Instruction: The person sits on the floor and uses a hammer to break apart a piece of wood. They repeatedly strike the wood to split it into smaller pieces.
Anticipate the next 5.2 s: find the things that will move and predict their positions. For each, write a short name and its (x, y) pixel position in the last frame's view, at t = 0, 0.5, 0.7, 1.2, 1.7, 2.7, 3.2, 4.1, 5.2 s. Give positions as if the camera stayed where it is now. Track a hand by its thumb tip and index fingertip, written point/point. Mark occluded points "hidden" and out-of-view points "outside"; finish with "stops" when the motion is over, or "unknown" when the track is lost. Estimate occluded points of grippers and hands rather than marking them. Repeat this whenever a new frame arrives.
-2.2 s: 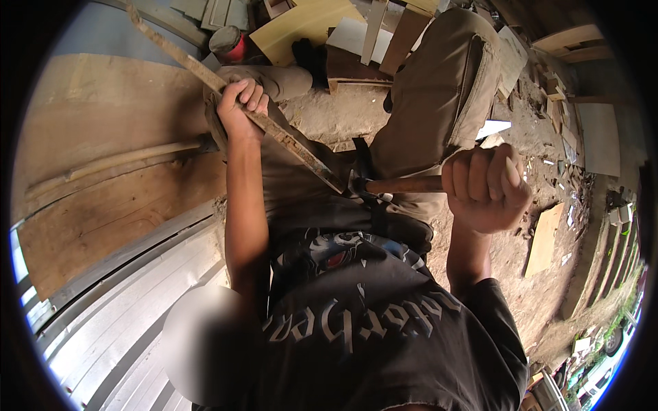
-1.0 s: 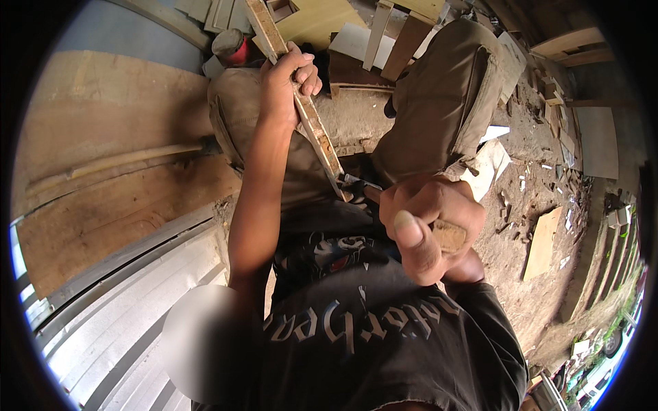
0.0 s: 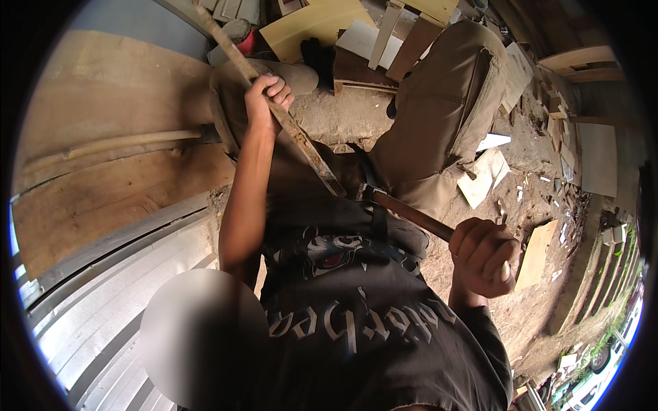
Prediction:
long narrow wooden strip: (269, 98) (286, 79) (301, 78) (304, 76) (312, 79) (366, 75) (355, 83) (280, 93) (347, 72)
claw hammer with wooden handle: (419, 218) (389, 191) (379, 189) (372, 182) (376, 176) (387, 210) (386, 224) (422, 219) (387, 199)
left hand: (274, 73)/(266, 82) (301, 51)/(284, 62) (316, 47)/(299, 59) (317, 41)/(301, 54) (331, 43)/(316, 52) (391, 61)/(384, 67) (378, 66)/(369, 72) (288, 68)/(279, 76) (372, 46)/(363, 54)
right hand: (501, 272)/(482, 271) (427, 184)/(437, 210) (403, 173)/(418, 198) (396, 135)/(395, 152) (414, 104)/(403, 122) (441, 196)/(433, 216) (439, 267)/(435, 262) (503, 248)/(492, 255) (432, 186)/(442, 209)

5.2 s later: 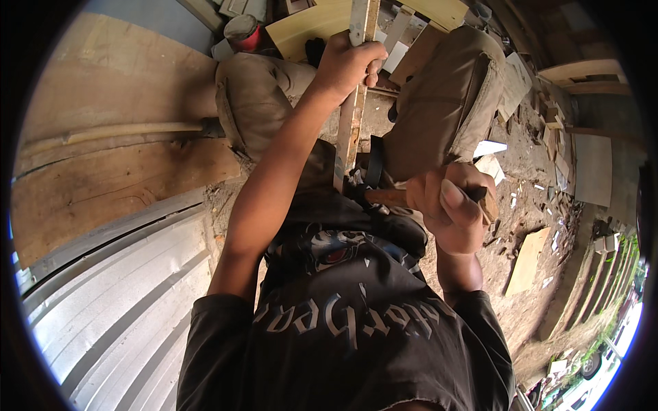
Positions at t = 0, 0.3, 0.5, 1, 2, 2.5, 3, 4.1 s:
long narrow wooden strip: (358, 74) (355, 75) (342, 78) (284, 96) (171, 24) (194, 35) (227, 46) (259, 30)
claw hammer with wooden handle: (397, 197) (403, 208) (405, 214) (433, 210) (328, 134) (321, 131) (321, 120) (295, 158)
left hand: (384, 51)/(374, 58) (380, 52)/(372, 57) (363, 54)/(355, 58) (289, 64)/(278, 74) outside outside/(190, 7) (241, 38)/(249, 44) (281, 23)/(278, 19)
right hand: (441, 186)/(448, 209) (454, 220)/(457, 233) (456, 249)/(458, 253) (514, 228)/(501, 241) (291, 125)/(295, 105) (297, 123)/(300, 116) (304, 114)/(309, 107) (489, 90)/(418, 178)

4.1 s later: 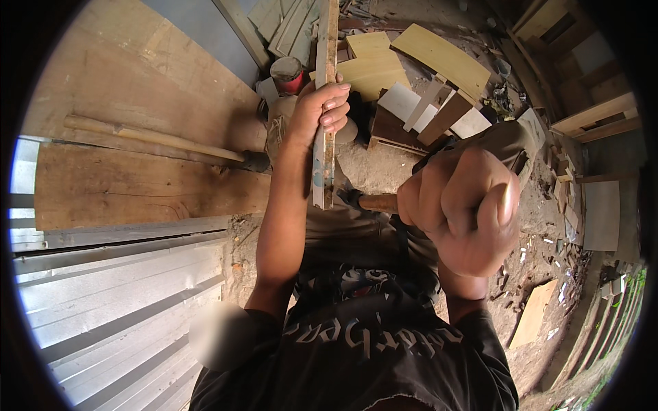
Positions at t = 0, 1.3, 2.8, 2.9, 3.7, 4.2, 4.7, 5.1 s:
long narrow wooden strip: (326, 87) (266, 108) (357, 110) (360, 108) (349, 109) (311, 93) (349, 103) (358, 105)
claw hammer with wooden handle: (389, 203) (523, 224) (385, 226) (384, 226) (388, 221) (462, 224) (413, 218) (406, 216)
left hand: (345, 86)/(342, 81) (279, 118)/(278, 113) (382, 122)/(374, 117) (382, 122)/(375, 118) (360, 122)/(350, 125) (326, 72)/(324, 65) (374, 96)/(364, 93) (379, 109)/(365, 115)
right hand: (488, 179)/(450, 222) (610, 265)/(589, 279) (500, 240)/(463, 256) (499, 261)/(463, 264) (479, 298)/(465, 288) (565, 283)/(546, 286) (533, 282)/(502, 283) (456, 342)/(451, 308)

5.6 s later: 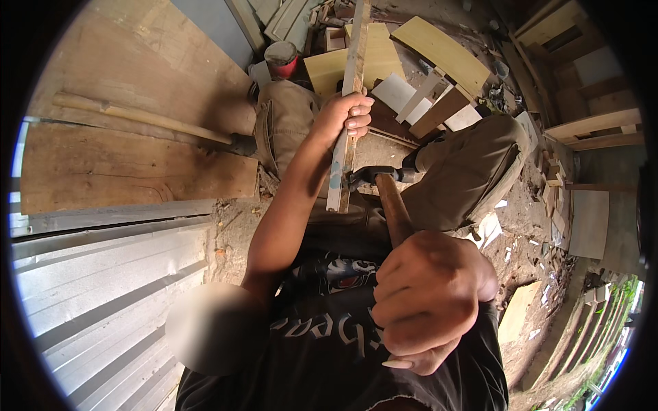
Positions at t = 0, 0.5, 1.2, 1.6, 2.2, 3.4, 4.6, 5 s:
long narrow wooden strip: (353, 87) (346, 92) (313, 83) (315, 84) (270, 82) (316, 86) (317, 92) (312, 91)
claw hammer with wooden handle: (396, 214) (407, 216) (410, 179) (405, 183) (397, 254) (428, 184) (418, 187) (426, 199)
left hand: (370, 99)/(358, 98) (368, 101)/(359, 98) (335, 82)/(329, 85) (333, 84)/(331, 80) (293, 73)/(288, 77) (349, 86)/(338, 84) (344, 96)/(334, 92) (341, 89)/(332, 85)
right hand: (392, 359)/(414, 326) (457, 376)/(432, 317) (557, 305)/(468, 285) (546, 312)/(463, 293) (556, 300)/(474, 313) (516, 123)/(506, 125) (536, 155)/(506, 178) (543, 162)/(512, 192)

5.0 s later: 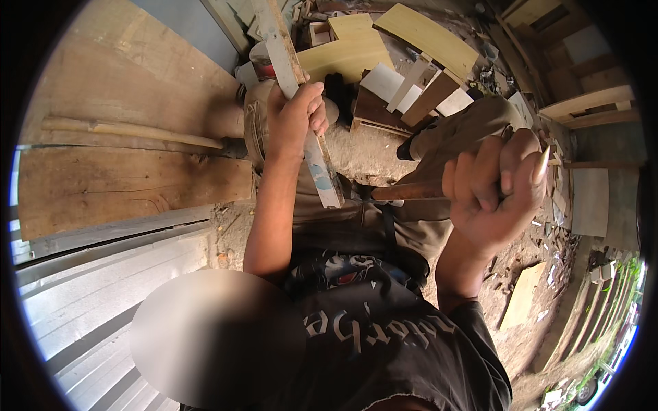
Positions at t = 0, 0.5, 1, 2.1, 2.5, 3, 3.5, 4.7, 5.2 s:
long narrow wooden strip: (294, 88) (318, 90) (296, 91) (281, 90) (293, 91) (326, 96) (336, 103) (315, 99) (321, 101)
claw hammer with wooden handle: (416, 191) (380, 185) (395, 182) (441, 165) (423, 151) (389, 123) (399, 147) (426, 168) (406, 158)
left hand: (323, 84)/(314, 80) (344, 91)/(331, 84) (328, 90)/(318, 88) (298, 91)/(295, 83) (311, 88)/(307, 79) (349, 102)/(345, 96) (355, 112)/(349, 114) (337, 102)/(333, 95) (346, 107)/(336, 106)
right hand: (538, 144)/(507, 177) (474, 191)/(445, 185) (536, 162)/(508, 190) (438, 162)/(425, 169) (432, 149)/(396, 158) (378, 122)/(369, 153) (381, 166)/(365, 172) (429, 162)/(401, 187) (386, 171)/(379, 186)

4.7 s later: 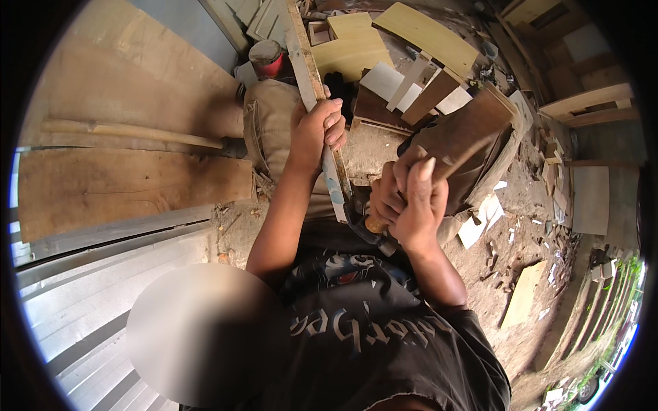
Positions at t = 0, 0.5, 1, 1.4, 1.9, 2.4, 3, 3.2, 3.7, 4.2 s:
long narrow wooden strip: (315, 98) (320, 99) (336, 102) (337, 100) (331, 102) (336, 103) (309, 93) (302, 92) (291, 87) (270, 90)
claw hammer with wooden handle: (427, 166) (406, 156) (354, 173) (410, 162) (423, 157) (407, 200) (418, 176) (426, 187) (407, 229) (390, 166)
left hand: (337, 101)/(333, 93) (346, 106)/(336, 104) (359, 109)/(351, 104) (360, 106)/(352, 106) (356, 107)/(348, 104) (352, 104)/(340, 99) (329, 90)/(322, 86) (316, 88)/(312, 84) (307, 86)/(302, 80) (289, 80)/(283, 75)
right hand: (430, 161)/(402, 185) (387, 169)/(380, 185) (350, 212)/(354, 198) (390, 196)/(375, 190) (422, 178)/(391, 182) (450, 205)/(398, 222) (424, 157)/(408, 167) (423, 179)/(413, 181) (410, 231)/(399, 214) (385, 192)/(386, 184)

